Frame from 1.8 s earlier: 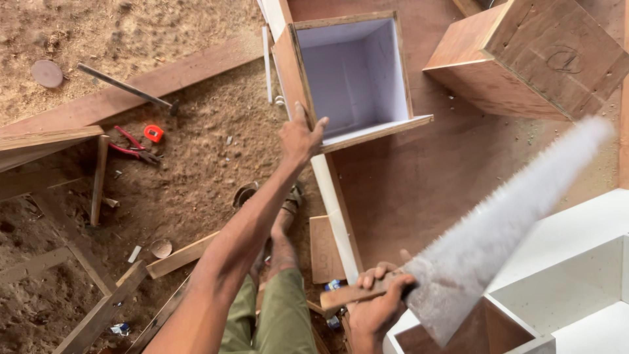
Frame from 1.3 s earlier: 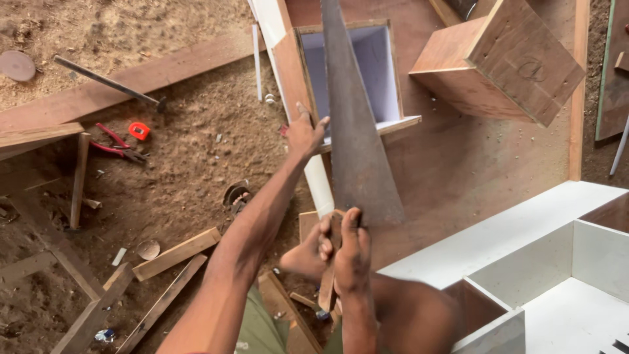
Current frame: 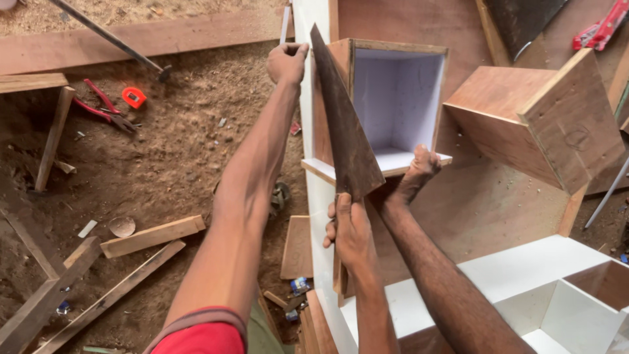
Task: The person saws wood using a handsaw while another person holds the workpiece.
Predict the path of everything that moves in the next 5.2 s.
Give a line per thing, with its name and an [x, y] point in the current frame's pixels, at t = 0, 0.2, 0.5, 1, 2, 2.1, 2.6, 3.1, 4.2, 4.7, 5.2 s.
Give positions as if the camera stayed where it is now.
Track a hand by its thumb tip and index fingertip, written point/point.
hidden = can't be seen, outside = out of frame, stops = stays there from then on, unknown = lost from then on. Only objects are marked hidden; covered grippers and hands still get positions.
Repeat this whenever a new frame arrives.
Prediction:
handsaw with wooden handle: [347, 148] [347, 139] [350, 153] [339, 130] [335, 119] [345, 144] [339, 141] [332, 136] [333, 127] [345, 144] [332, 128]
plywood drawer with white lining: [385, 110] [383, 111] [381, 113] [389, 122] [378, 119] [380, 116] [390, 128] [372, 114] [373, 119] [376, 117] [380, 118]
left hand: [305, 47]/[301, 50] [307, 46]/[302, 54] [304, 50]/[301, 59] [305, 65]/[300, 74] [300, 59]/[295, 67] [301, 58]/[295, 66] [304, 75]/[299, 82] [295, 87]/[292, 89] [295, 90]/[293, 90] [295, 90]/[292, 91] [299, 95]/[297, 97]
right hand: [345, 193]/[332, 211] [345, 186]/[335, 216] [351, 200]/[345, 233] [340, 167]/[340, 194] [344, 174]/[346, 206] [349, 195]/[348, 223] [341, 177]/[341, 201] [345, 190]/[345, 221] [349, 180]/[354, 213] [356, 187]/[363, 224] [339, 166]/[347, 197]

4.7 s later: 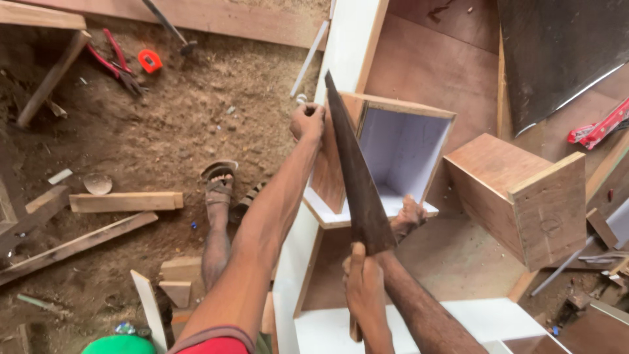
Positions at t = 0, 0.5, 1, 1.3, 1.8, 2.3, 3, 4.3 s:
handsaw with wooden handle: [360, 187] [352, 166] [359, 160] [361, 173] [356, 160] [368, 205] [360, 160] [368, 178]
left hand: [320, 109]/[318, 108] [322, 115]/[320, 116] [322, 115]/[320, 116] [323, 114]/[321, 116] [323, 113]/[320, 115] [323, 119]/[320, 121] [323, 189]/[320, 194] [383, 127]/[386, 109]
right hand: [358, 233]/[353, 268] [347, 206]/[343, 235] [361, 213]/[358, 245] [360, 226]/[356, 248] [363, 222]/[360, 255] [363, 267]/[362, 257] [362, 222]/[354, 222] [361, 234]/[362, 217]

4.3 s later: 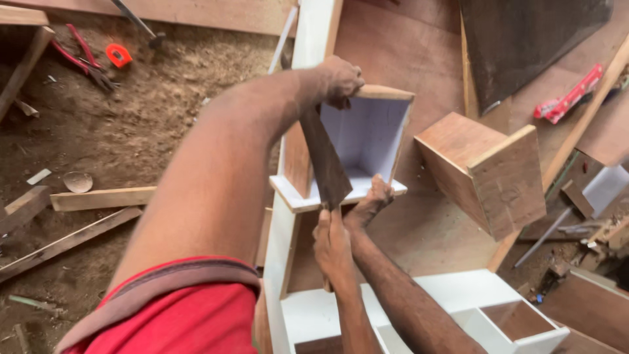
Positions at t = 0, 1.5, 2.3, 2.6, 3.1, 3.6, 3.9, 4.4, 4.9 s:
handsaw with wooden handle: [325, 162] [321, 185] [323, 186] [316, 145] [328, 182] [322, 186] [318, 165] [326, 190] [331, 198]
left hand: [342, 114]/[344, 96] [349, 107]/[341, 95] [339, 88]/[340, 87] [340, 94]/[341, 89] [343, 87]/[343, 87] stops
right hand: [321, 217]/[323, 201] [314, 233]/[318, 216] [318, 238]/[320, 225] [314, 210]/[315, 202] [322, 233]/[321, 221] [324, 246]/[325, 233] [315, 228]/[318, 213] [320, 240]/[317, 229] [326, 259]/[320, 254]

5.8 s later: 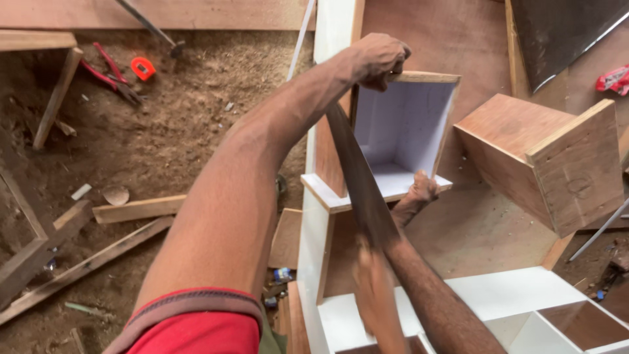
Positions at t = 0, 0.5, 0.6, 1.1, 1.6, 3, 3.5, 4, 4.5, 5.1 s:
handsaw with wooden handle: [363, 189] [372, 209] [366, 198] [347, 199] [353, 150] [341, 180] [342, 156] [339, 140] [339, 142] [353, 174]
plywood drawer with white lining: [386, 137] [386, 140] [383, 142] [386, 150] [384, 134] [381, 148] [385, 139] stops
right hand: [359, 255]/[362, 231] [374, 272]/[365, 264] [367, 262]/[362, 251] [356, 254]/[355, 241] [351, 207]/[344, 201] [349, 239]/[355, 219] [344, 207]/[347, 191] [345, 192]/[350, 174] [346, 195]/[353, 174] [356, 237]/[356, 213]

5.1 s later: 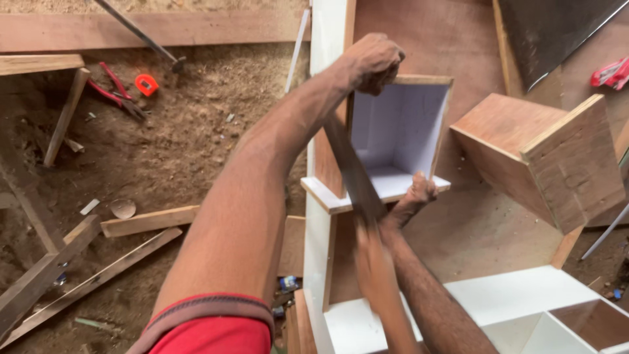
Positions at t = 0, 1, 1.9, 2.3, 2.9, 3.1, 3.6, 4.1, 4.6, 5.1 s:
handsaw with wooden handle: [355, 177] [368, 206] [356, 194] [346, 153] [369, 200] [348, 153] [346, 150] [346, 161] [346, 156] [349, 154]
right hand: [359, 239]/[359, 215] [376, 266]/[375, 246] [361, 255]/[364, 234] [352, 211]/[352, 200] [376, 266]/[371, 253] [353, 207]/[353, 203] [353, 204]/[353, 201] [355, 216]/[359, 202] [353, 204]/[356, 195] [359, 215]/[358, 207]

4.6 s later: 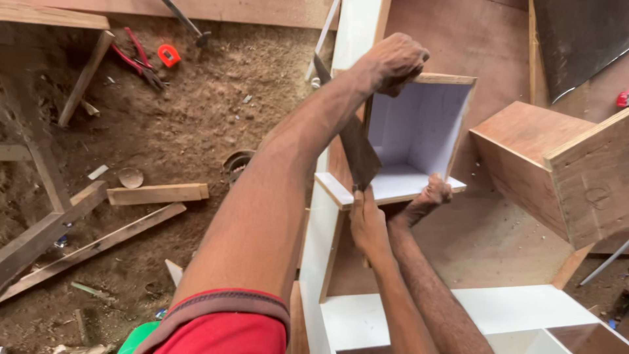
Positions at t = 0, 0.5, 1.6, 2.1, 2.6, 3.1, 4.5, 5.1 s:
handsaw with wooden handle: [358, 149] [362, 147] [373, 196] [350, 157] [364, 175] [354, 163] [362, 178] [349, 134]
plywood drawer with white lining: [403, 138] [404, 132] [403, 132] [394, 128] [400, 134] [400, 137] [398, 125] [400, 117]
left hand: [403, 68]/[402, 68] [403, 62]/[400, 67] [424, 61]/[408, 62] [321, 167]/[330, 168] [328, 168]/[328, 171] [333, 175]/[335, 177] [330, 151]/[334, 159] [327, 153]/[330, 156]
right hand: [360, 199]/[363, 190] [365, 210]/[364, 202] [369, 264]/[377, 251] [358, 227]/[369, 198] [372, 245]/[380, 220] [363, 227]/[374, 203] [369, 248]/[381, 223] [355, 200]/[365, 177]

